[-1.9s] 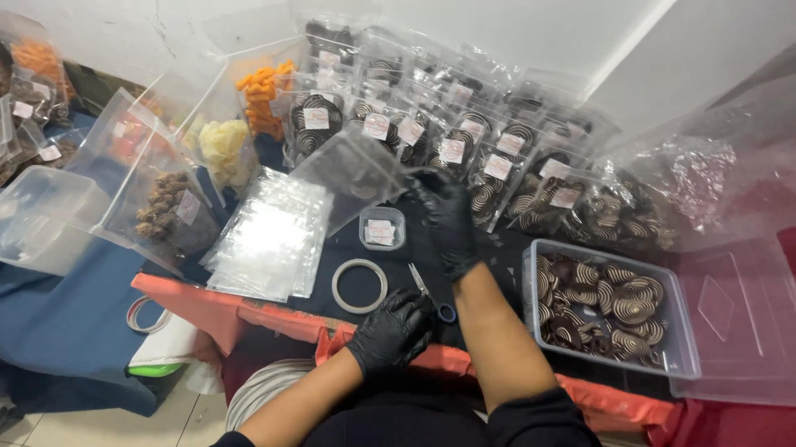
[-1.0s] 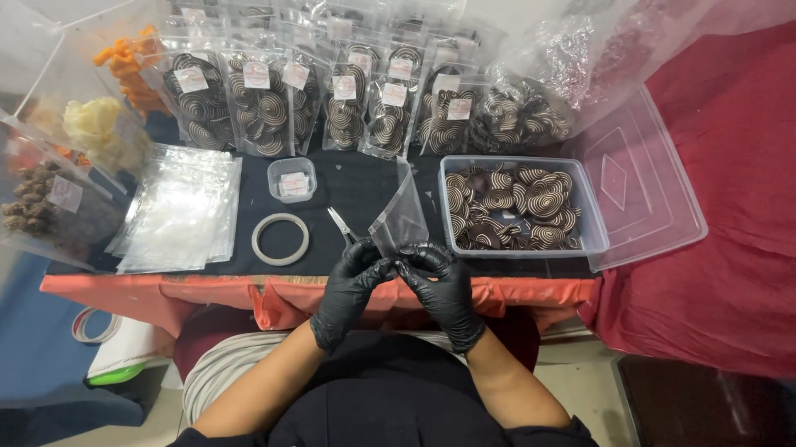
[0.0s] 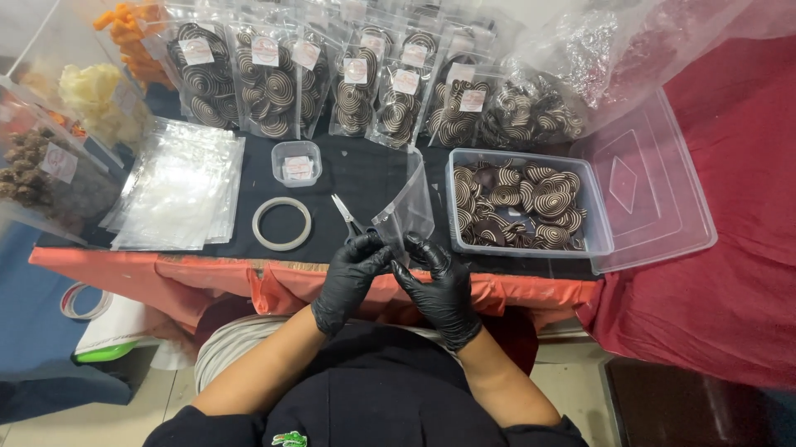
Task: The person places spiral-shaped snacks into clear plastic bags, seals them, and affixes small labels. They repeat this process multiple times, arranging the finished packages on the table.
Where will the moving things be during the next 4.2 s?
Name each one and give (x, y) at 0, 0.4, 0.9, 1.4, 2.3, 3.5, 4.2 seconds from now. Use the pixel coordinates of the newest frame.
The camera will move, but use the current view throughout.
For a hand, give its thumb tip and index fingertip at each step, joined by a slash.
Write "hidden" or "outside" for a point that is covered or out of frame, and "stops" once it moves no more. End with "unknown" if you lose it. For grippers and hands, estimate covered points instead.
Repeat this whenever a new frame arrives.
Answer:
clear plastic zip bag: (405, 211) (386, 204) (401, 213) (381, 234) (413, 237) (390, 222) (414, 219)
brown spiral snack: hidden hidden hidden hidden hidden (502, 200) (452, 208)
left hand: (391, 249)/(386, 238) (401, 251)/(401, 252) (434, 275)/(413, 210) (414, 283)/(434, 224) (374, 251)/(387, 194) (405, 257)/(402, 194) (430, 248)/(417, 189)
right hand: (395, 256)/(410, 238) (406, 253)/(406, 231) (451, 251)/(450, 228) (440, 266)/(443, 258) (450, 271)/(459, 249) (494, 197)/(504, 183) (460, 210)/(466, 200)

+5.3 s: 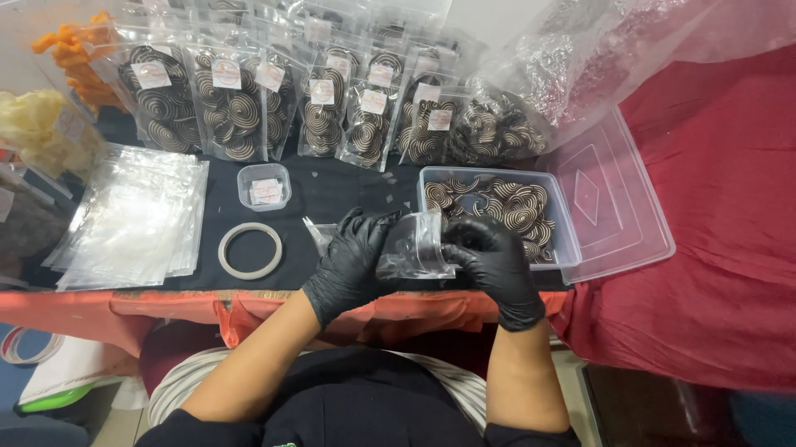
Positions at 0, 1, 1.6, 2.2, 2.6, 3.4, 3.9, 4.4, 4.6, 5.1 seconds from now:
clear plastic zip bag: (388, 246) (369, 235) (384, 247) (392, 248) (399, 261) (401, 267) (360, 220) (350, 227) (358, 232) (374, 255)
brown spiral snack: (427, 246) hidden hidden (358, 261) (355, 263) (351, 263) (314, 236) (308, 242) (318, 246) (328, 261)
brown spiral snack: hidden (493, 201) (428, 237) (441, 231) (396, 267) (385, 278) (357, 233) (351, 239) (359, 244) (370, 269)
brown spiral snack: hidden hidden hidden hidden hidden hidden hidden (476, 204) (481, 208) (403, 245)
left hand: (401, 282)/(402, 211) (392, 280)/(369, 199) (401, 284)/(403, 219) (368, 249)/(368, 237) (374, 255)/(371, 240) (368, 258)/(368, 249) (320, 226)/(324, 215) (316, 233)/(322, 218) (326, 232)/(330, 222) (338, 250)/(344, 244)
right hand: (435, 248)/(445, 227) (489, 198)/(487, 193) (433, 242)/(443, 206) (450, 239)/(466, 223) (439, 279)/(434, 277) (443, 283)/(432, 265) (443, 209)/(443, 193) (486, 199)/(493, 186) (483, 216)/(496, 181) (435, 247)/(429, 237)

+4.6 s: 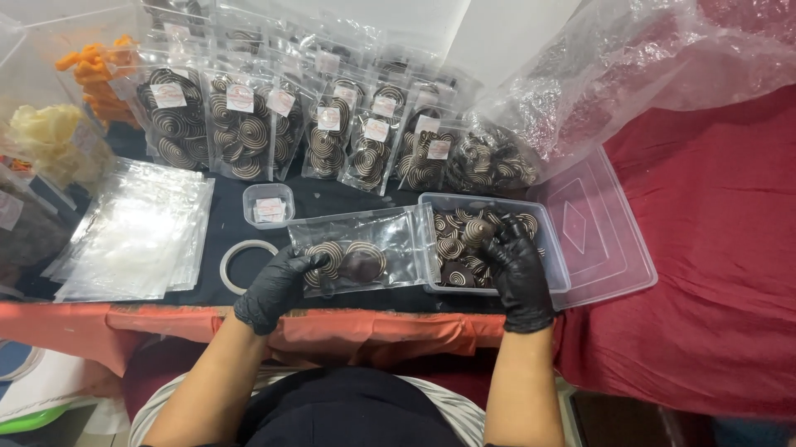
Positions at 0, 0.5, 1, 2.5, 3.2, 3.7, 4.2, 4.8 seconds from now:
clear plastic zip bag: (362, 251) (378, 274) (380, 287) (379, 302) (375, 304) (373, 300) (363, 295) (370, 279)
brown spiral snack: (323, 263) (333, 278) (330, 288) (329, 292) (322, 295) (321, 293) (310, 293) (321, 287)
brown spiral snack: (363, 263) (373, 288) (369, 303) (364, 315) (358, 318) (356, 314) (348, 311) (361, 297)
brown spiral snack: (480, 232) (406, 265) (373, 281) (366, 282) (358, 285) (354, 283) (334, 276) (343, 266)
left hand: (332, 250)/(335, 241) (342, 268)/(348, 262) (340, 280)/(344, 272) (345, 290)/(347, 284) (349, 291)/(348, 283) (341, 288)/(341, 276) (343, 287)/(342, 274) (347, 273)/(347, 261)
right hand: (482, 239)/(494, 207) (437, 267)/(431, 258) (415, 322)/(403, 301) (416, 326)/(404, 300) (403, 305)/(392, 293) (394, 290)/(386, 278) (397, 292)/(394, 280) (388, 298)/(387, 283)

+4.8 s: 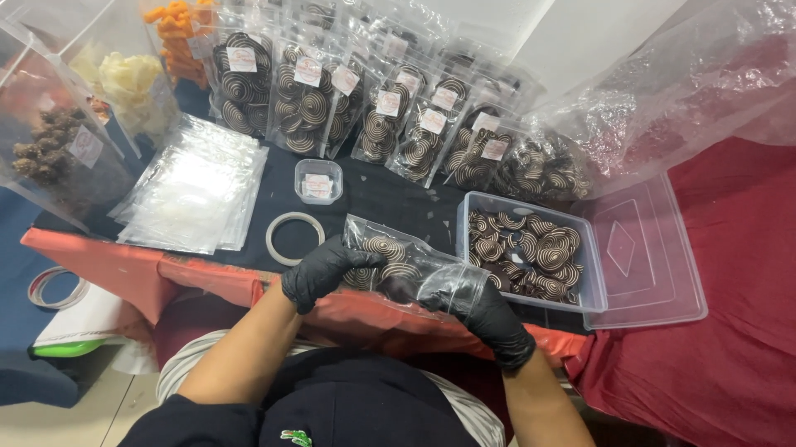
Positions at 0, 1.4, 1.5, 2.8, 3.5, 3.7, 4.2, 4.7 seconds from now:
clear plastic zip bag: (410, 268) (413, 266) (414, 265) (412, 253) (402, 254) (405, 252) (420, 270) (437, 320)
brown spiral snack: (362, 268) (364, 264) (365, 264) (375, 256) (363, 259) (366, 258) (378, 270) (400, 342)
brown spiral snack: (399, 284) (406, 281) (408, 282) (420, 267) (409, 268) (413, 268) (420, 287) (448, 333)
brown spiral snack: (386, 251) (388, 247) (389, 248) (392, 239) (383, 239) (386, 239) (401, 254) (422, 314)
left hand: (389, 259)/(389, 246) (389, 250)/(390, 238) (386, 249)/(388, 239) (397, 243)/(394, 231) (378, 246)/(378, 231) (388, 243)/(390, 232) (397, 260)/(397, 243) (405, 327)/(422, 303)
right hand: (427, 289)/(427, 275) (462, 305)/(454, 292) (464, 303)/(457, 290) (456, 257)/(465, 245) (466, 242)/(464, 237) (475, 255)/(481, 239) (468, 287)/(458, 274) (474, 309)/(455, 309)

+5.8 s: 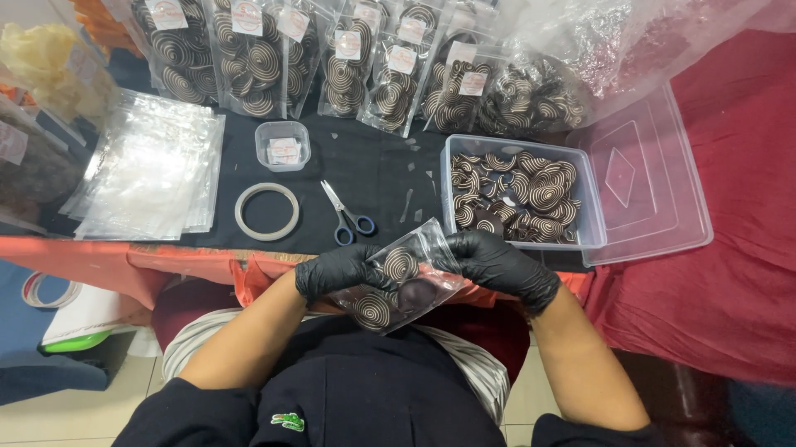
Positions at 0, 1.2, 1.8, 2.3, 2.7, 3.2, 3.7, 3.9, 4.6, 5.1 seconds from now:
clear plastic zip bag: (398, 278) (394, 281) (394, 278) (387, 239) (394, 257) (397, 272) (388, 269) (385, 272) (392, 266) (393, 268)
brown spiral snack: (372, 310) (368, 312) (368, 309) (366, 282) (371, 297) (369, 312) (365, 311) stops
brown spiral snack: (417, 296) (413, 295) (411, 295) (401, 253) (410, 272) (412, 289) (405, 284) (402, 290) stops
brown spiral snack: (399, 264) (395, 267) (395, 265) (375, 231) (391, 245) (395, 260) (378, 260) (376, 264) (378, 259) (380, 259)
small brown spiral snack: hidden hidden hidden (491, 222) (459, 220) (429, 256) (405, 252) (411, 261) stops
left hand: (398, 289)/(399, 276) (388, 292)/(394, 278) (388, 293)/(388, 287) (379, 259)/(379, 239) (394, 276)/(397, 255) (398, 292)/(402, 271) (392, 286)/(394, 274) (390, 285)/(392, 277) (401, 284)/(401, 273) (397, 283)/(396, 272)
right hand: (434, 266)/(425, 263) (428, 269)/(418, 266) (431, 272)/(429, 275) (493, 219)/(491, 202) (462, 232)/(468, 202) (442, 252)/(440, 232) (418, 248)/(417, 231) (433, 256)/(428, 250) (467, 213)/(468, 198) (520, 194)/(522, 175)

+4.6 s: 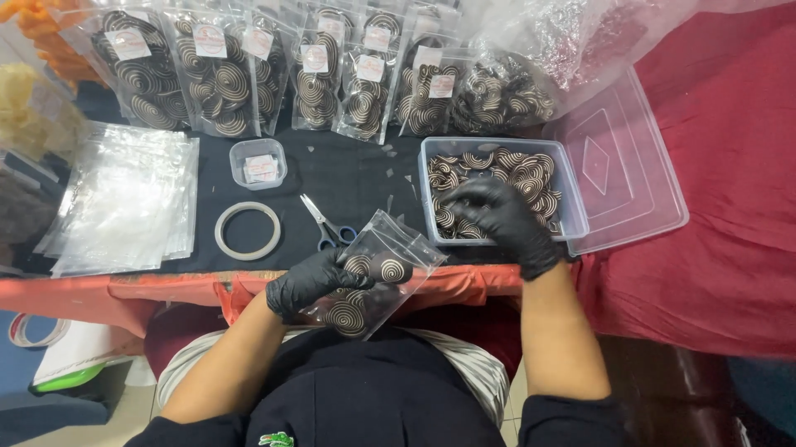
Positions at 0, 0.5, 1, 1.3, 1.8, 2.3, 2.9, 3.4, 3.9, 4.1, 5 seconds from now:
clear plastic zip bag: (373, 274) (375, 275) (370, 284) (367, 285) (362, 283) (357, 280) (353, 268) (350, 265) (352, 265) (358, 270) (355, 276)
small brown spiral snack: (393, 269) (397, 269) (396, 278) (395, 279) (390, 276) (383, 272) (377, 258) (372, 254) (374, 255) (381, 261) (377, 268)
brown spiral snack: hidden (483, 193) (379, 253) (373, 265) (363, 261) (354, 259) (346, 247) (342, 242) (344, 242) (351, 247) (347, 256)
left hand: (383, 291)/(382, 280) (379, 290)/(378, 279) (373, 292)/(376, 277) (377, 288)/(381, 269) (377, 287)/(378, 266) (376, 283)/(376, 269) (372, 266)/(371, 255) (366, 267)/(365, 254) (366, 264)/(367, 253) (374, 269)/(372, 257) (375, 279)/(370, 268)
right hand: (445, 214)/(444, 199) (495, 191)/(496, 171) (394, 252)/(392, 233) (376, 257)/(373, 241) (383, 249)/(380, 240) (394, 242)/(383, 232) (449, 191)/(452, 174) (462, 164)/(464, 153) (466, 169)/(468, 158) (476, 164)/(479, 157) (445, 175)/(452, 163)

